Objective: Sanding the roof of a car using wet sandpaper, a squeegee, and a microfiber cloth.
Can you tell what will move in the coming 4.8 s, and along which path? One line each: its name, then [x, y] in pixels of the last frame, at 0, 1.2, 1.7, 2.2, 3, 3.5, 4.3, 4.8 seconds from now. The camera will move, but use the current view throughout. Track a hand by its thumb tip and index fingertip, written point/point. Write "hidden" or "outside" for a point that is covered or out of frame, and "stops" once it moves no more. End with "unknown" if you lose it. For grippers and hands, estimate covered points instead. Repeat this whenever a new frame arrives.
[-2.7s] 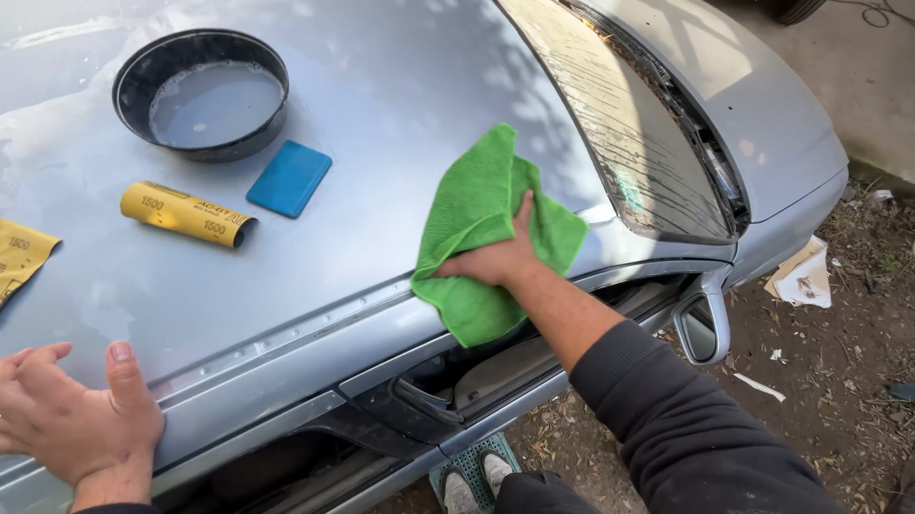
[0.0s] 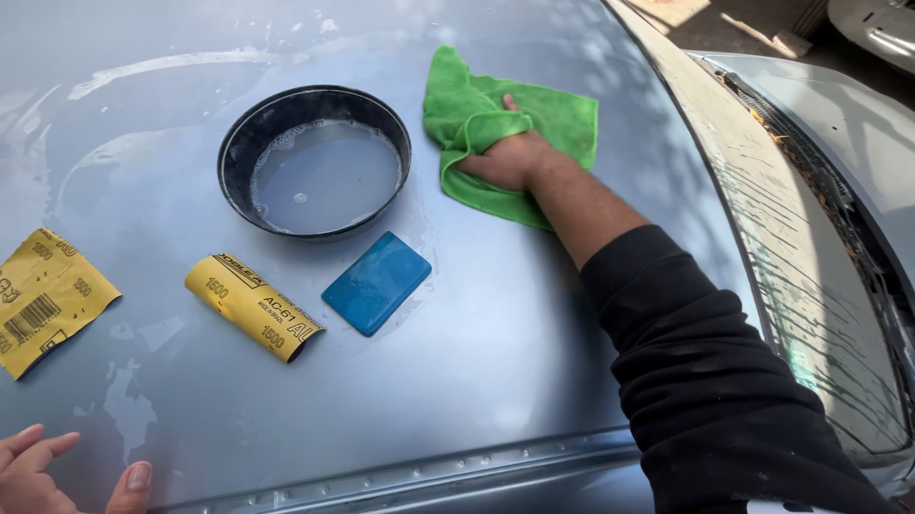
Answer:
green microfiber cloth: [503, 138] [439, 335] [629, 296] [650, 147] [588, 182] [675, 352] [621, 157] [629, 277]
blue rubber squeegee: [376, 283] [298, 307] [257, 358] stops
rolled yellow sandpaper: [254, 307] [226, 325] [154, 366] stops
left hand: [140, 462]/[73, 458] [154, 448]/[92, 438] [162, 444]/[106, 438] [113, 450]/[51, 449] [154, 465]/[92, 455] [181, 462]/[106, 441] [180, 473]/[114, 462] [176, 458]/[98, 450]
right hand: [463, 170]/[457, 141] [354, 369]/[365, 295] [567, 277]/[608, 237] [579, 114]/[616, 107] [527, 195]/[562, 156] [619, 361]/[642, 309] [565, 134]/[595, 126] [575, 279]/[600, 239]

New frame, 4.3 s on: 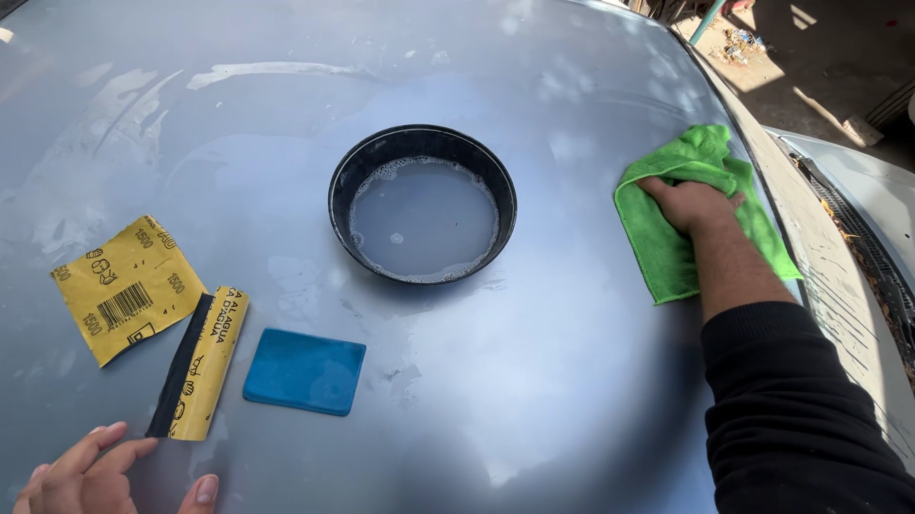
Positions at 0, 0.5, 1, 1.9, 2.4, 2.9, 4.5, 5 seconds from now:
green microfiber cloth: [693, 211] [696, 351] [699, 462] [586, 190] [499, 419] outside outside outside
blue rubber squeegee: [305, 371] [305, 371] [305, 371] [305, 371] [305, 371] [305, 371] [442, 412] outside
left hand: [200, 473]/[135, 452] [203, 464]/[127, 445] [196, 467]/[121, 452] [193, 483]/[128, 454] [187, 461]/[121, 448] [258, 483]/[189, 460] [416, 423]/[424, 417] outside
right hand: [640, 178]/[669, 173] [635, 336]/[663, 296] [625, 443]/[647, 392] [521, 200]/[533, 165] [455, 484]/[456, 406] outside unknown

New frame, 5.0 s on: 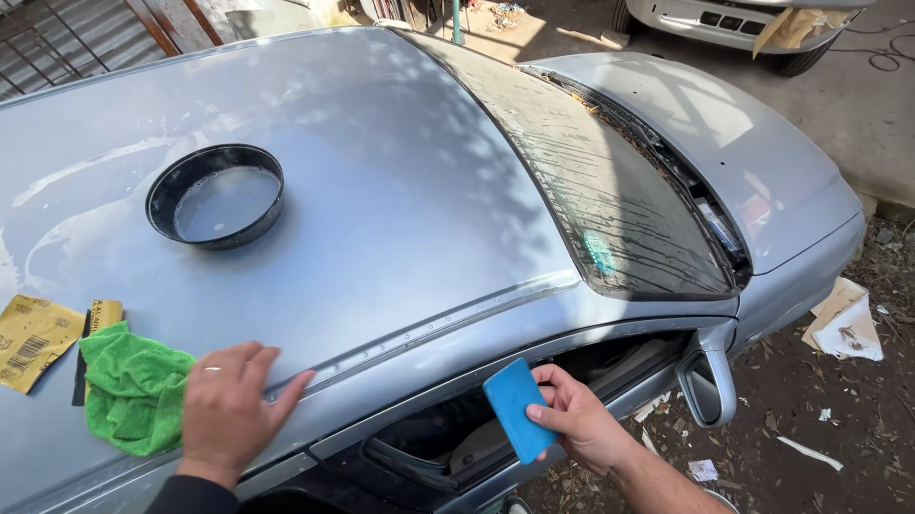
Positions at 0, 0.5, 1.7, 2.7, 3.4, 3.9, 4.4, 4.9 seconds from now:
green microfiber cloth: [134, 388] [131, 330] [148, 331] [122, 336] [109, 342] [124, 332] [93, 348] [93, 347]
blue rubber squeegee: [520, 410] [501, 142] [444, 101] [464, 110] [496, 137] [309, 164] [439, 147] [500, 160]
left hand: [311, 378]/[280, 358] [232, 366]/[195, 369] [241, 379]/[204, 374] [236, 375]/[200, 374] [234, 372]/[195, 373] [227, 373]/[192, 370] [226, 369]/[187, 373] [228, 364]/[191, 367]
right hand: [528, 409]/[520, 383] [503, 144]/[501, 130] [451, 95]/[457, 85] [472, 123]/[475, 112] [493, 142]/[502, 132] [336, 175]/[336, 175] [454, 167]/[457, 159] [501, 178]/[508, 168]

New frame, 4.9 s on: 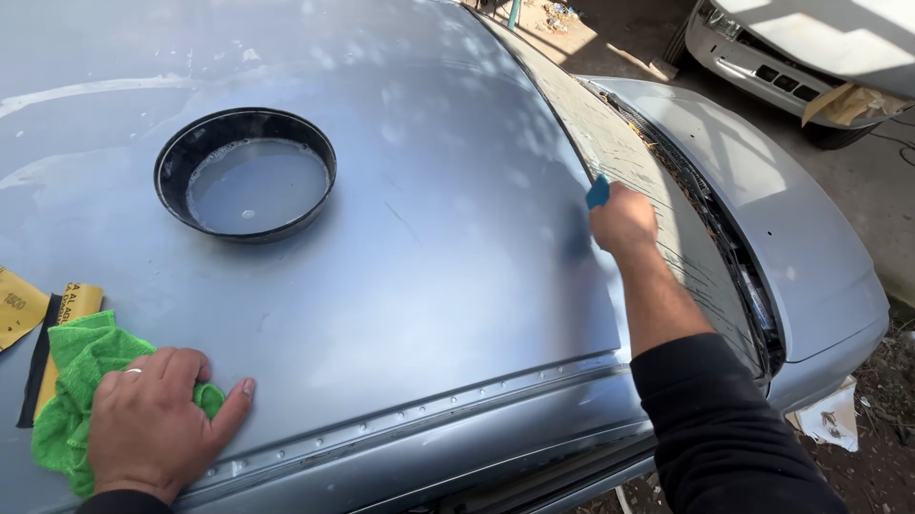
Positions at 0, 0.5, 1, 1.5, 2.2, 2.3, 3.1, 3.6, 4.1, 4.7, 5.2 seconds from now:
green microfiber cloth: [86, 378] [84, 370] [93, 391] [99, 376] [94, 382] [85, 374] [94, 383] [106, 367] [99, 375] [94, 384] [97, 383]
blue rubber squeegee: [598, 193] [380, 216] [512, 228] [637, 254] [630, 269] [625, 278] [599, 292] hidden hidden [641, 287] [543, 151]
right hand: [589, 212]/[597, 201] [414, 234]/[415, 230] [519, 250]/[525, 241] [624, 257]/[635, 247] [619, 282]/[631, 274] [621, 297]/[632, 293] [595, 307]/[606, 300] outside unknown

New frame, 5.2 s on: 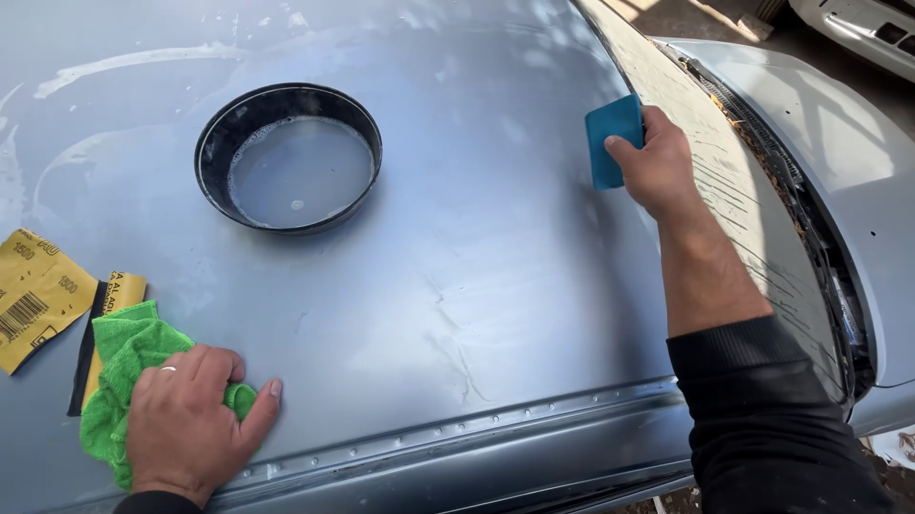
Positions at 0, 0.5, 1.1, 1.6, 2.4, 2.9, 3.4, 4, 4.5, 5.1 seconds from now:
green microfiber cloth: [126, 374] [126, 373] [191, 357] [247, 394] [248, 404] [254, 400] [201, 341] [129, 375] [126, 381] [165, 346]
blue rubber squeegee: [615, 140] [618, 147] [596, 74] [665, 317] [593, 103] [676, 285] [558, 73] [613, 356] outside [551, 95]
left hand: [277, 382]/[231, 380] [280, 386]/[233, 382] [289, 391]/[252, 386] [288, 382]/[248, 378] [290, 389]/[251, 382] [296, 382]/[254, 382] [312, 373]/[269, 373] [282, 373]/[232, 377] [282, 379]/[235, 381] [302, 370]/[257, 369]
right hand: [613, 142]/[625, 126] [615, 157]/[615, 135] [606, 82]/[591, 70] [701, 316]/[645, 295] [607, 118]/[589, 106] [694, 299]/[656, 274] [569, 81]/[552, 71] [630, 369]/[597, 344] [411, 491]/[375, 487] [562, 110]/[545, 99]

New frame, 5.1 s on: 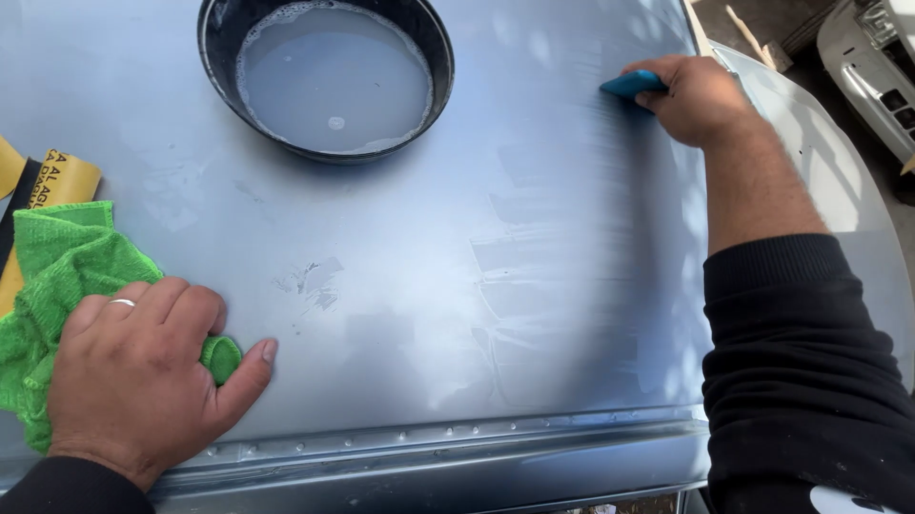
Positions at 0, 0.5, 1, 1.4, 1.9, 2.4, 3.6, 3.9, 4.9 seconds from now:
green microfiber cloth: [64, 293] outside [66, 322] [12, 346] outside [4, 333] [1, 320] outside outside
blue rubber squeegee: [632, 84] [647, 413] [597, 61] [595, 346] [584, 455] outside [589, 302] [524, 32] [507, 505]
left hand: [264, 355]/[202, 344] [239, 376]/[171, 365] [270, 365]/[205, 356] [250, 370]/[182, 358] [232, 378]/[161, 371] [244, 354]/[178, 348] [256, 346]/[185, 336] [233, 342]/[159, 326] [236, 351]/[166, 338]
right hand: [639, 106]/[622, 87] [668, 416]/[638, 384] [607, 67]/[588, 49] [627, 356]/[585, 320] [592, 474]/[572, 433] outside [590, 319]/[574, 288] [539, 46]/[515, 22] outside/[496, 491]

